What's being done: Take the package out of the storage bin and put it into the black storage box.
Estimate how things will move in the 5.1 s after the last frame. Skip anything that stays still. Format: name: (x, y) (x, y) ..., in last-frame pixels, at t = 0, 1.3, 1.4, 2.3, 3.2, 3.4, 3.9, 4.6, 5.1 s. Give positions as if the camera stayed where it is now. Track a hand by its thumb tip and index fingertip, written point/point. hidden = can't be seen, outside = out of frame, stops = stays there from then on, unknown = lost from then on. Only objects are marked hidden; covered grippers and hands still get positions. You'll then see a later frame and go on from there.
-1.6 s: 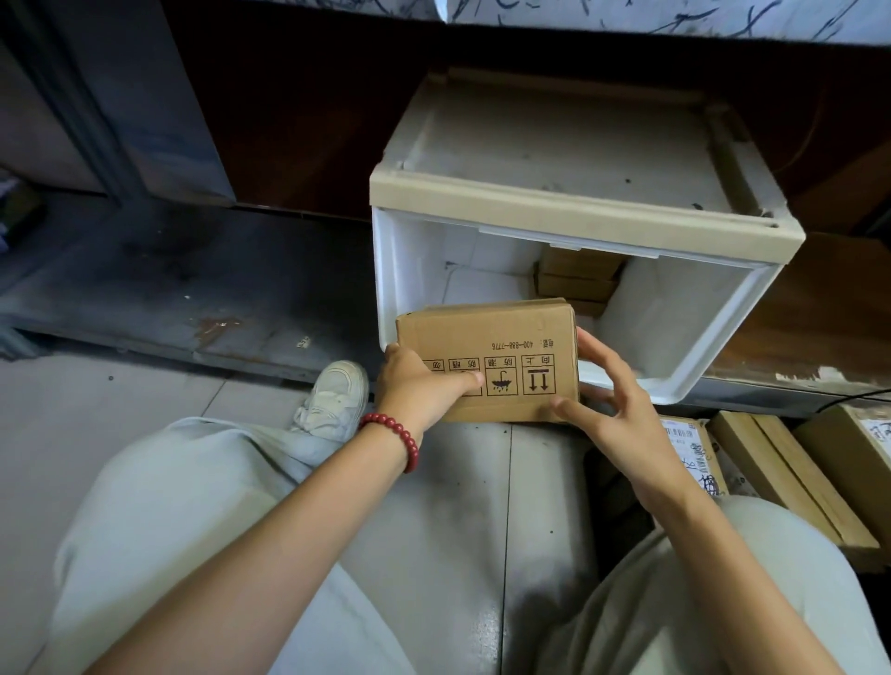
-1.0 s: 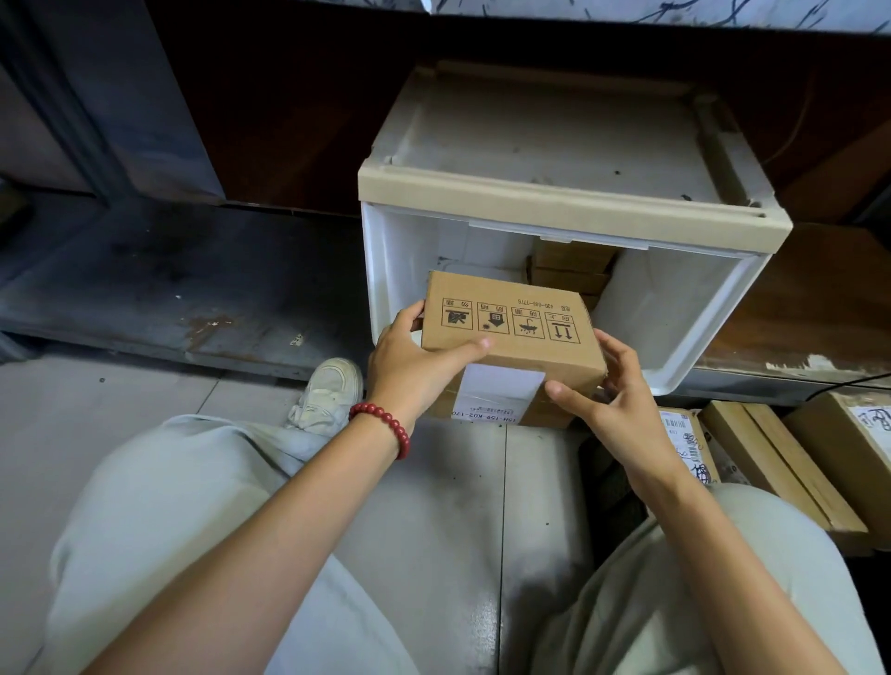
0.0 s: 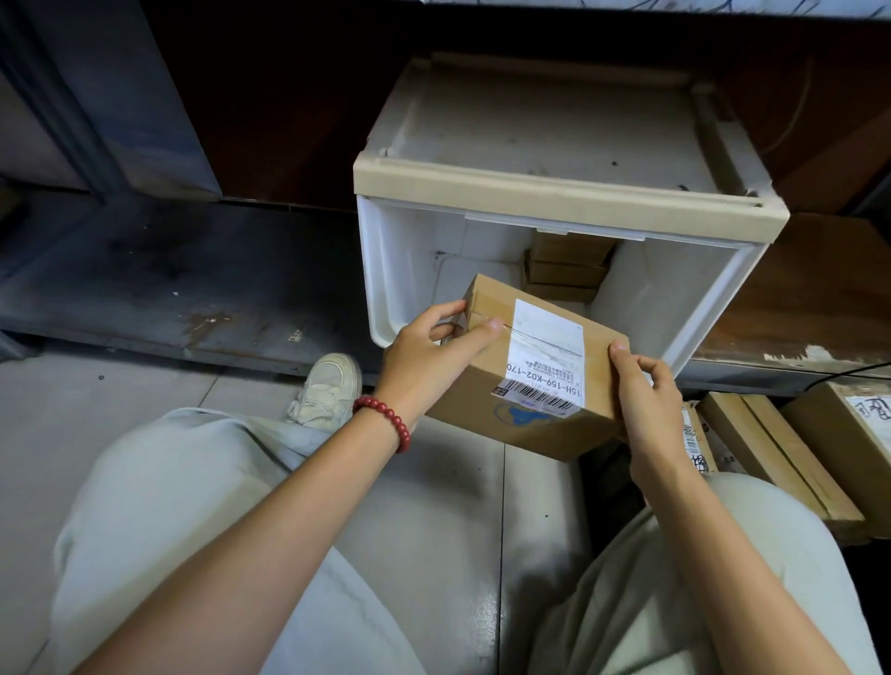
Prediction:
cardboard box with printed handling symbols: (532, 367) outside outside outside (875, 603) (890, 611) stops
left hand: (505, 318)/(474, 301) outside outside outside/(882, 525) (862, 560)/(837, 508) (802, 459)/(777, 422) (560, 336)/(546, 291) (534, 300)/(523, 267) (546, 273)/(526, 235)
right hand: (618, 340)/(614, 363) outside outside outside (886, 567)/outside (825, 499)/(838, 478) (613, 340)/(635, 312) (566, 304)/(595, 273) (565, 276)/(600, 265)

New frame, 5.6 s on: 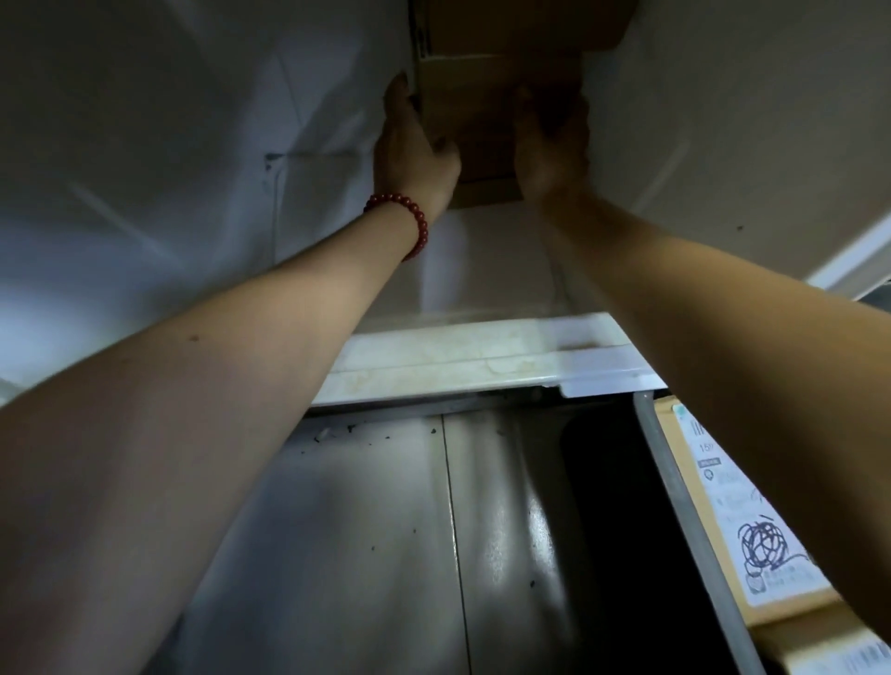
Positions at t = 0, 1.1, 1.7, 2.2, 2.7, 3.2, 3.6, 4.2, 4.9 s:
right hand: (519, 103)/(568, 98) (527, 659)/(593, 544) unknown

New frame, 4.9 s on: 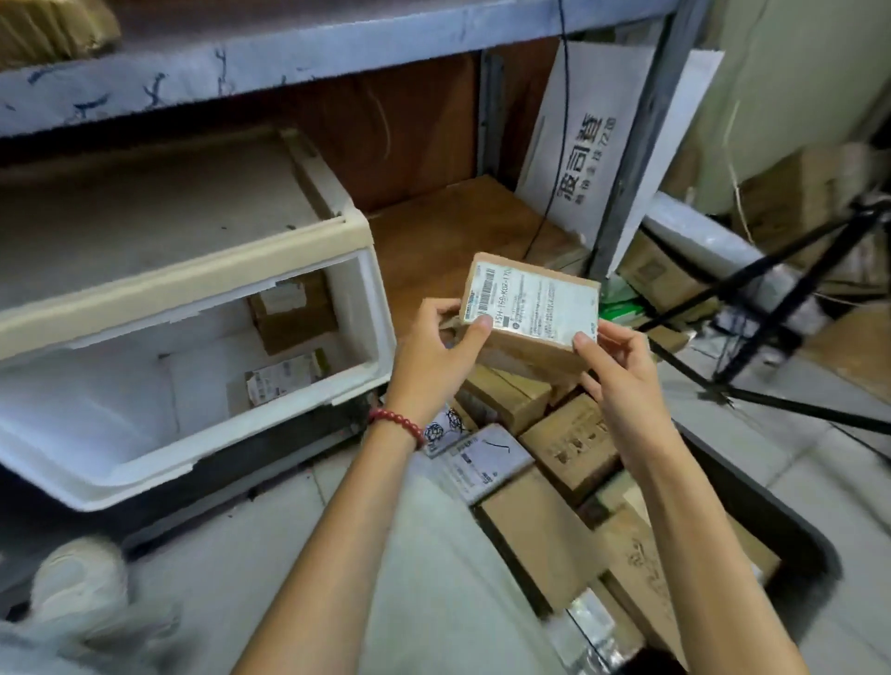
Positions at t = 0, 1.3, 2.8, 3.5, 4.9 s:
taped cardboard box with large white label: (529, 317) (615, 435) (609, 411) stops
slim cardboard box with red-marked white label: (287, 379) (287, 379) (287, 379) (280, 377) (230, 423)
left hand: (486, 314)/(466, 302) (598, 445)/(600, 406) (185, 418)/(165, 386) (252, 391)/(231, 376) (147, 458)/(134, 428)
right hand: (577, 331)/(592, 319) (623, 458)/(664, 444) (303, 393)/(316, 356) (293, 378)/(312, 355) (288, 422)/(306, 416)

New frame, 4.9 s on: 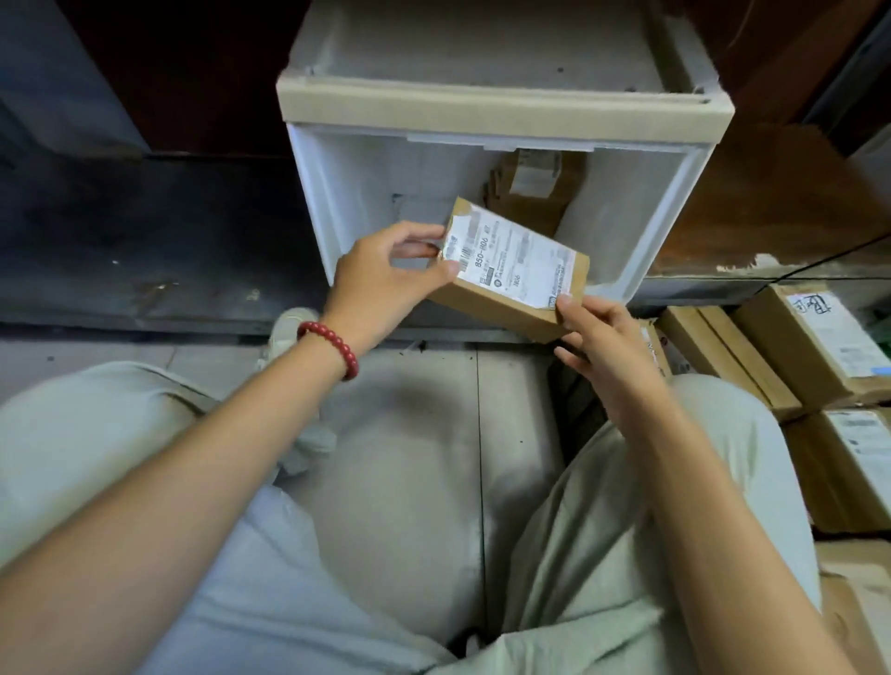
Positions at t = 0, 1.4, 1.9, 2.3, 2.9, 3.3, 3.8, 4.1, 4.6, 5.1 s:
slim cardboard box with red-marked white label: (507, 270) (485, 256) (516, 237) (686, 235) (740, 357) (674, 364) (653, 351) (648, 347) (654, 351) (669, 327)
left hand: (458, 262)/(452, 231) (410, 224)/(397, 206) (504, 210)/(471, 189) (648, 256)/(621, 197) (699, 323)/(711, 292) (657, 344)/(649, 305) (681, 367)/(651, 315) (676, 367)/(643, 313) (650, 372)/(656, 327) (637, 353)/(610, 320)
right hand: (559, 295)/(565, 298) (556, 273)/(546, 269) (574, 266)/(589, 273) (759, 240)/(811, 196) (806, 400)/(843, 377) (702, 401)/(743, 390) (674, 373)/(721, 373) (664, 366)/(697, 347) (674, 390)/(700, 362) (677, 383)/(704, 360)

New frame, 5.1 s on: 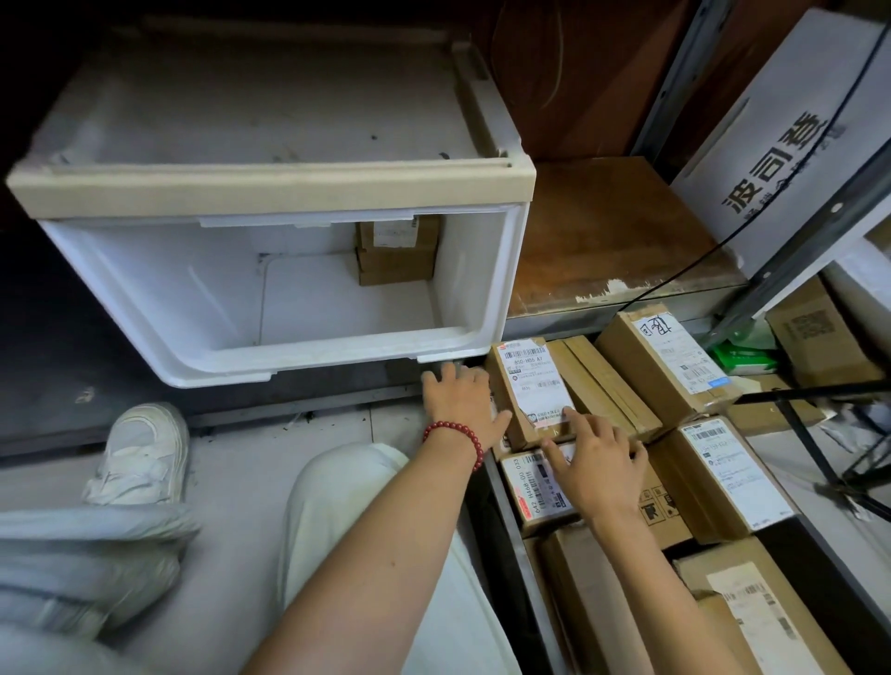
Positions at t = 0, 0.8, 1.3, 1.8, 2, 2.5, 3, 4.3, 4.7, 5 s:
small cardboard box with wraparound white label: (397, 232) (397, 232) (392, 219) (370, 235) (364, 257) (351, 327) (325, 378) (257, 397) (243, 402) (219, 389)
left hand: (504, 405)/(478, 372) (360, 304)/(344, 265) (373, 264)/(356, 210) (371, 256)/(313, 218) (363, 265)/(340, 250) (333, 336)/(299, 303) (281, 342)/(297, 316) (235, 368)/(201, 355) (213, 357)/(202, 376) (183, 361)/(213, 381)
right hand: (545, 430)/(568, 399) (397, 314)/(414, 274) (401, 257)/(419, 225) (384, 256)/(421, 225) (375, 268)/(415, 245) (372, 340)/(403, 322) (389, 368)/(377, 382) (322, 406)/(343, 365) (307, 413)/(312, 354) (299, 436)/(302, 346)

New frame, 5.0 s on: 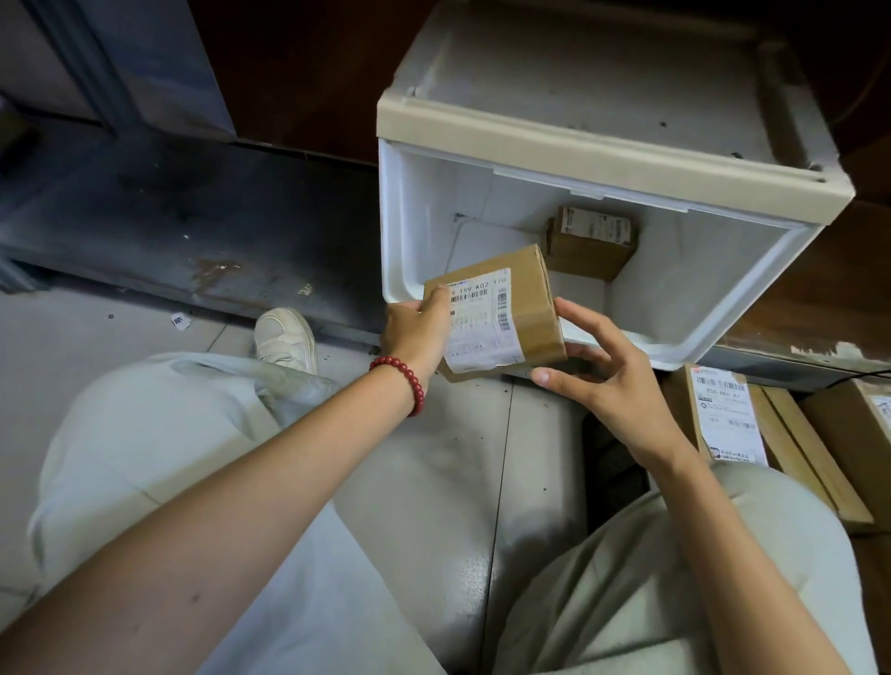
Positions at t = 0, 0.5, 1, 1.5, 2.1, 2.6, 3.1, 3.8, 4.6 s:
small cardboard box with wraparound white label: (491, 313) (518, 325) (510, 324) (661, 319) outside outside (855, 594) (873, 595) (873, 595)
left hand: (443, 283)/(448, 308) (450, 266)/(472, 307) (487, 277)/(464, 296) (637, 339)/(616, 281) outside outside outside/(890, 546) (779, 370)/(774, 350) (495, 276)/(501, 235)
right hand: (537, 377)/(553, 301) (580, 327)/(577, 312) (564, 347)/(573, 331) (726, 313)/(725, 293) outside outside (878, 637)/outside (839, 447)/(870, 441) (555, 327)/(581, 310)

